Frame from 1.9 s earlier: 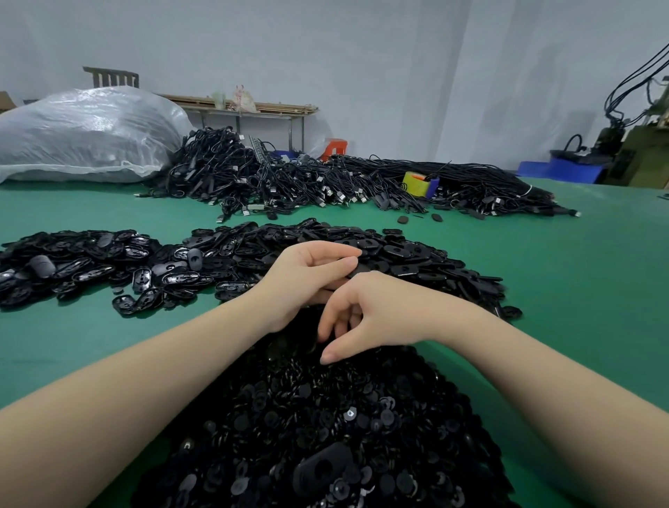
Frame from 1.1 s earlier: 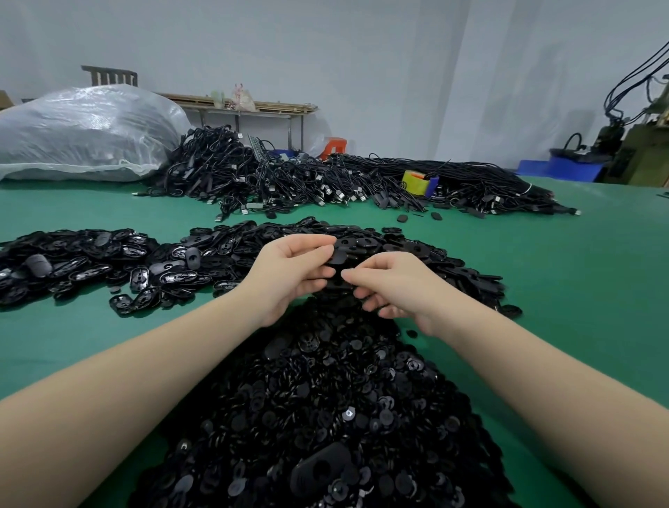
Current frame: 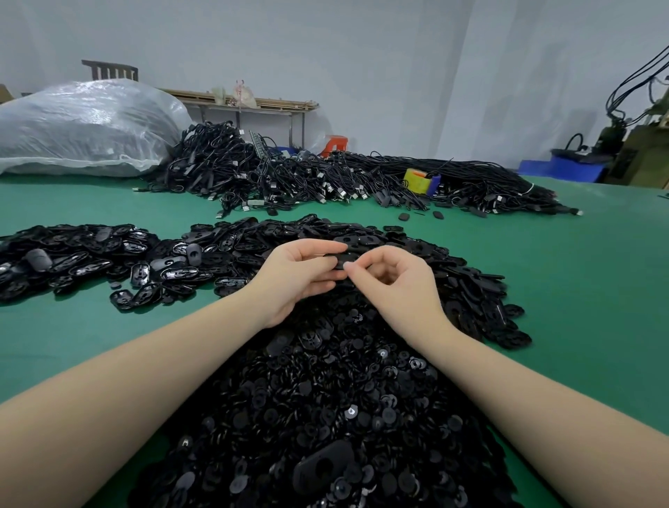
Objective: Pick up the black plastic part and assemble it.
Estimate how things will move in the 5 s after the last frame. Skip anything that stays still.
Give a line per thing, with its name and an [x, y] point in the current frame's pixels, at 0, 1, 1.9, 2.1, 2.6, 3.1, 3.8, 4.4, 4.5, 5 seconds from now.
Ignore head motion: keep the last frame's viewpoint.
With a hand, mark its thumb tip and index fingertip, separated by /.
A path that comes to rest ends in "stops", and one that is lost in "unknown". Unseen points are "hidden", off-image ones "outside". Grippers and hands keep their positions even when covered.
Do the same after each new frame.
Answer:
black oval plastic shell: [344, 260] [347, 270] [346, 272] [346, 272] [344, 272] [346, 273] [344, 273] hidden hidden hidden
left hand: [336, 259]/[347, 247] [347, 253]/[356, 258] [345, 256]/[358, 260] [346, 256]/[356, 258] stops
right hand: [347, 260]/[353, 268] [355, 260]/[348, 247] [353, 259]/[348, 255] [355, 256]/[352, 256] [352, 262]/[349, 252] [354, 264]/[352, 256] [351, 271]/[348, 262] stops

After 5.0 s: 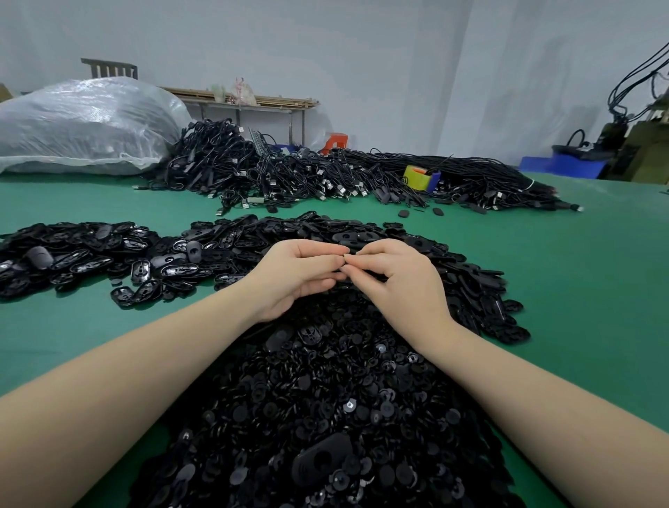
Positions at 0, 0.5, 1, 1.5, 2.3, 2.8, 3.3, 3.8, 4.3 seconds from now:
left hand: [343, 259]/[352, 253] [344, 265]/[349, 249] [345, 267]/[353, 255] [346, 267]/[356, 254] [345, 268]/[356, 259] [349, 273]/[353, 260] stops

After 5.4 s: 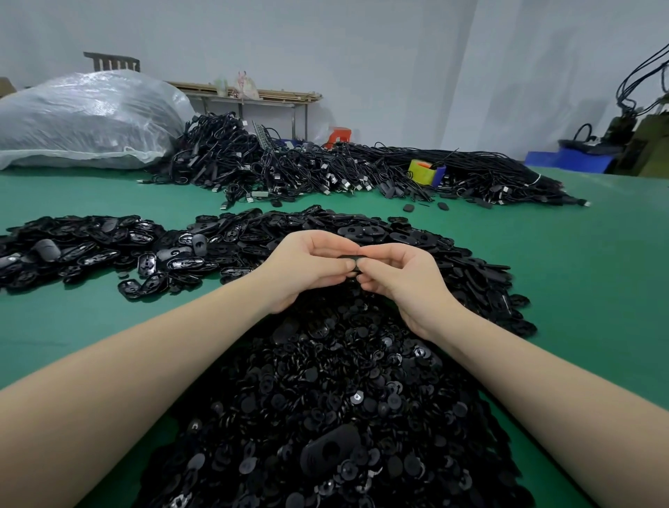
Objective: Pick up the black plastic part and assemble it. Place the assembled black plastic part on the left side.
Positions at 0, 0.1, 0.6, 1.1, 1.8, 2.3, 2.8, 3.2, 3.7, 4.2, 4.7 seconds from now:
black oval plastic shell: hidden hidden hidden [315, 236] [344, 268] [355, 253] [353, 246] [345, 259] [330, 257] [342, 244] [349, 247]
left hand: [352, 265]/[358, 250] [351, 259]/[356, 243] [149, 212]/[165, 192] [308, 235]/[316, 232] [334, 273]/[346, 263] [345, 256]/[352, 242] [347, 252]/[352, 230] [346, 245]/[352, 238] [336, 243]/[345, 230] [341, 256]/[345, 235] [345, 258]/[351, 240]
right hand: [357, 261]/[356, 253] [364, 250]/[360, 244] [400, 223]/[390, 225] [381, 228]/[364, 222] [392, 229]/[372, 247] [361, 245]/[359, 247] [358, 253]/[356, 238] [362, 239]/[352, 247] [357, 239]/[355, 244] [328, 337]/[330, 324] [316, 350]/[325, 337]

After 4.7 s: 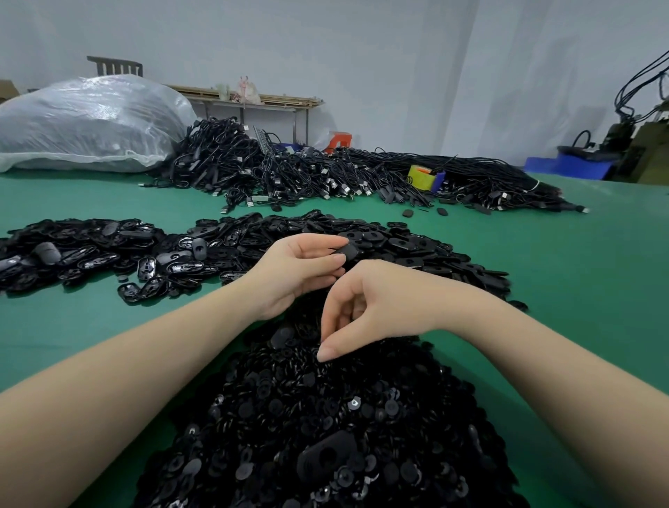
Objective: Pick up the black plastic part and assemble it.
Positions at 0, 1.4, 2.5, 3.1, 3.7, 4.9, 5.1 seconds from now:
black oval plastic shell: [347, 251] hidden [348, 270] [349, 271] hidden [353, 268] [353, 268]
left hand: [343, 262]/[349, 245] [348, 261]/[359, 253] [350, 253]/[361, 257] [350, 261]/[358, 253] [346, 264]/[352, 254] [347, 267]/[355, 256] [348, 270]/[357, 259]
right hand: [314, 355]/[322, 342] [350, 262]/[341, 252] [355, 263]/[349, 254] [354, 267]/[351, 260] stops

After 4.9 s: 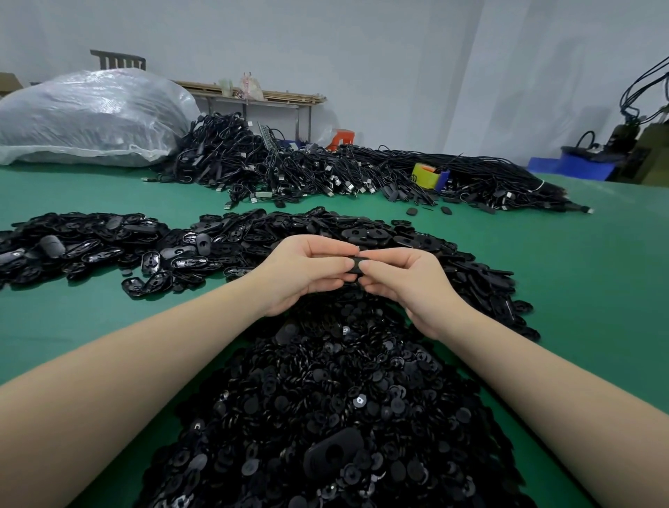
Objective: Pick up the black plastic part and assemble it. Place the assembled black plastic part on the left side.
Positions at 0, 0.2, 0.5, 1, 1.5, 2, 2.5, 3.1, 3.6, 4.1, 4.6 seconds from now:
black oval plastic shell: hidden hidden hidden hidden [298, 260] [303, 252] [337, 252] [341, 238] [343, 238] [348, 243] [352, 254]
left hand: [352, 264]/[360, 254] [352, 267]/[362, 256] [353, 270]/[360, 259] [351, 260]/[361, 246] [140, 212]/[141, 184] [304, 250]/[298, 239] [340, 232]/[349, 236] [343, 243]/[349, 249] [351, 247]/[335, 242] [348, 249]/[352, 237] [344, 251]/[350, 237]
right hand: [360, 265]/[355, 256] [358, 266]/[356, 258] [358, 267]/[355, 261] [367, 251]/[360, 249] [362, 248]/[354, 252] [362, 254]/[350, 256] [357, 257]/[348, 260] [318, 315]/[312, 304] [318, 318]/[314, 300] [343, 353]/[346, 334] [332, 325]/[328, 321]

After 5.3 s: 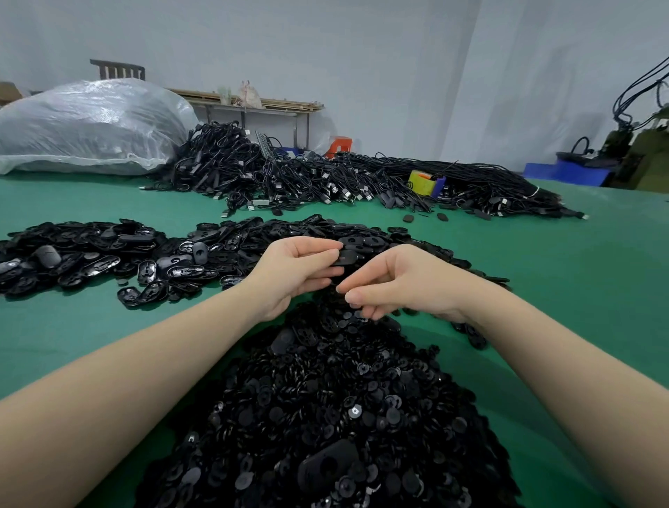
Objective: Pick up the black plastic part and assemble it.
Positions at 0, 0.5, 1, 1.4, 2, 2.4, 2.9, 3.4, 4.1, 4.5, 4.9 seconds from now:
black oval plastic shell: [346, 257] [346, 257] [347, 259] [347, 259] [350, 263] [349, 280] [350, 277] [347, 276] [348, 276] [349, 275] [347, 270]
left hand: [336, 252]/[343, 243] [333, 254]/[343, 244] [334, 257]/[345, 247] [334, 257]/[344, 247] [336, 264]/[350, 256] [358, 262]/[362, 264] [351, 263]/[361, 268] [350, 260]/[361, 271] [351, 261]/[362, 267] [349, 267]/[356, 258] [347, 265]/[352, 257]
right hand: [348, 300]/[339, 295] [334, 306]/[328, 299] [316, 365]/[308, 357] [304, 370]/[305, 362] [362, 271]/[362, 272] [361, 273]/[352, 268] [357, 270]/[349, 265] [353, 273]/[349, 261] [357, 270]/[353, 260] [355, 274]/[352, 266] [358, 272]/[356, 266]

